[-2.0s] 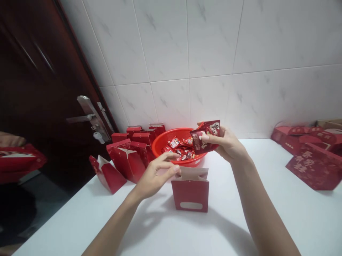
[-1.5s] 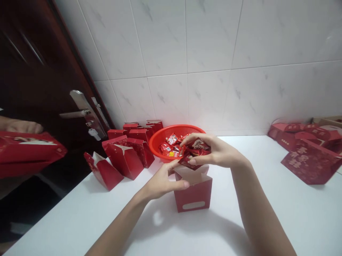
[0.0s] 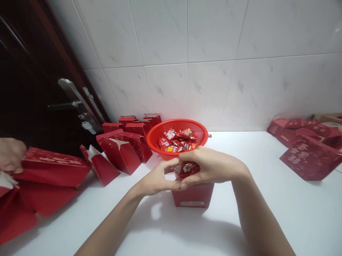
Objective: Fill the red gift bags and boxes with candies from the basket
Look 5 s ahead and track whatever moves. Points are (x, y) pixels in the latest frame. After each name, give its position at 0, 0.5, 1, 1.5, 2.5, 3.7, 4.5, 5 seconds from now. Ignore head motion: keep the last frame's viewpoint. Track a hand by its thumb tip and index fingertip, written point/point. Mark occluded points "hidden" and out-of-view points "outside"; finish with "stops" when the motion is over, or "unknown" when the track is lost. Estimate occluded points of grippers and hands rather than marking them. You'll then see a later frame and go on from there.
red gift box with window: (193, 191) (193, 190) (193, 189) (192, 189) (192, 183) (222, 164) (300, 160) (298, 160)
red gift box with window: hidden hidden hidden hidden outside outside outside (80, 247)
handful of red wrapped candies: (188, 170) (188, 166) (189, 156) hidden hidden hidden hidden hidden
left hand: (188, 187)/(189, 175) (187, 187)/(192, 170) (188, 185)/(195, 161) (188, 185)/(194, 160) (182, 177)/(183, 153) (184, 169)/(180, 152) (154, 172)/(160, 167) (113, 190)/(111, 190)
right hand: (181, 187)/(184, 177) (182, 170)/(189, 170) (189, 160)/(196, 164) (192, 168)/(190, 171) (206, 174)/(201, 158) (244, 152)/(242, 153) (306, 151)/(334, 144) (284, 152)/(288, 144)

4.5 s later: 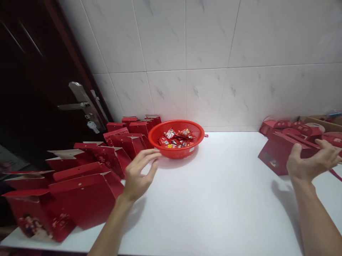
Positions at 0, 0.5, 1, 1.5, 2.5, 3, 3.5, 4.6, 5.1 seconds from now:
red gift box with window: (88, 199) (107, 200) (183, 183) (183, 177) (176, 157) stops
left hand: (157, 160)/(162, 157) (122, 174)/(120, 174) (192, 168)/(199, 169) (187, 161)/(199, 157) (180, 150)/(189, 144) (183, 141)/(184, 142) (184, 132)/(185, 133) (184, 139)/(181, 137) (185, 136)/(182, 136)
right hand: (288, 146)/(308, 139) (265, 144)/(268, 137) (196, 184)/(193, 156) (187, 181)/(180, 165) (182, 169)/(190, 168) unknown

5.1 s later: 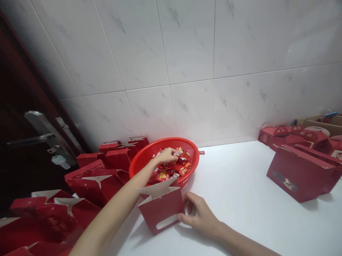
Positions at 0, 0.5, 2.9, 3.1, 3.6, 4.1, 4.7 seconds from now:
left hand: (177, 160)/(174, 160) (176, 172)/(179, 171) unknown
right hand: (176, 217)/(180, 208) (175, 218)/(179, 208) (176, 218)/(180, 209) (177, 218)/(180, 209) (177, 217)/(181, 209) (192, 169)/(192, 168) (177, 144)/(178, 145)

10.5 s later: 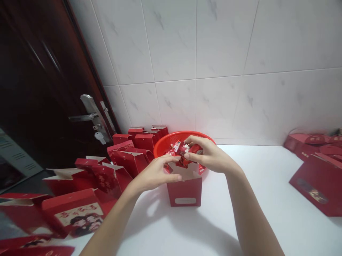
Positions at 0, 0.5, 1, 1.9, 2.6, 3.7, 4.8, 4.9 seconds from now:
red gift box with window: (185, 187) (185, 189) (185, 189) (185, 188) (185, 188) (186, 188) (189, 198) (189, 198)
handful of red wrapped candies: (186, 154) (183, 164) (180, 162) (178, 157) hidden hidden hidden hidden
left hand: (183, 176)/(186, 164) (182, 178)/(185, 169) (183, 178)/(188, 163) (183, 177)/(186, 163) (183, 178)/(186, 163) (180, 171)/(186, 153) (181, 169)/(182, 168) (181, 170)/(182, 168)
right hand: (186, 155)/(184, 152) (183, 169)/(179, 167) (185, 163)/(176, 167) (186, 156)/(175, 159) (179, 156)/(172, 160) (193, 171)/(185, 159) (194, 170)/(192, 167) (195, 170)/(193, 168)

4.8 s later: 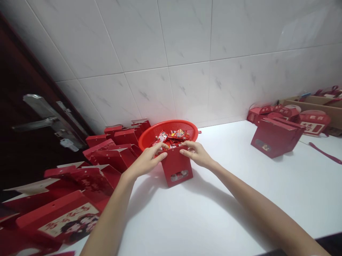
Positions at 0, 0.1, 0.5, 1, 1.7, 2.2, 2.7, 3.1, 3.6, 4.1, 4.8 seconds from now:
red gift box with window: (177, 166) (176, 166) (177, 167) (258, 137) (285, 148) stops
red gift box with couple picture: outside outside outside outside outside outside outside outside outside (108, 238) (191, 175)
left hand: (168, 152)/(169, 152) (168, 152)/(169, 152) (170, 154)/(171, 151) (172, 161)/(173, 157) (173, 162)/(175, 158) (175, 164)/(176, 160) (169, 206)/(175, 196) outside unknown
right hand: (179, 150)/(178, 149) (180, 150)/(178, 149) (184, 151)/(184, 151) (264, 129)/(264, 129) (232, 145)/(230, 142) (250, 144)/(248, 139) unknown

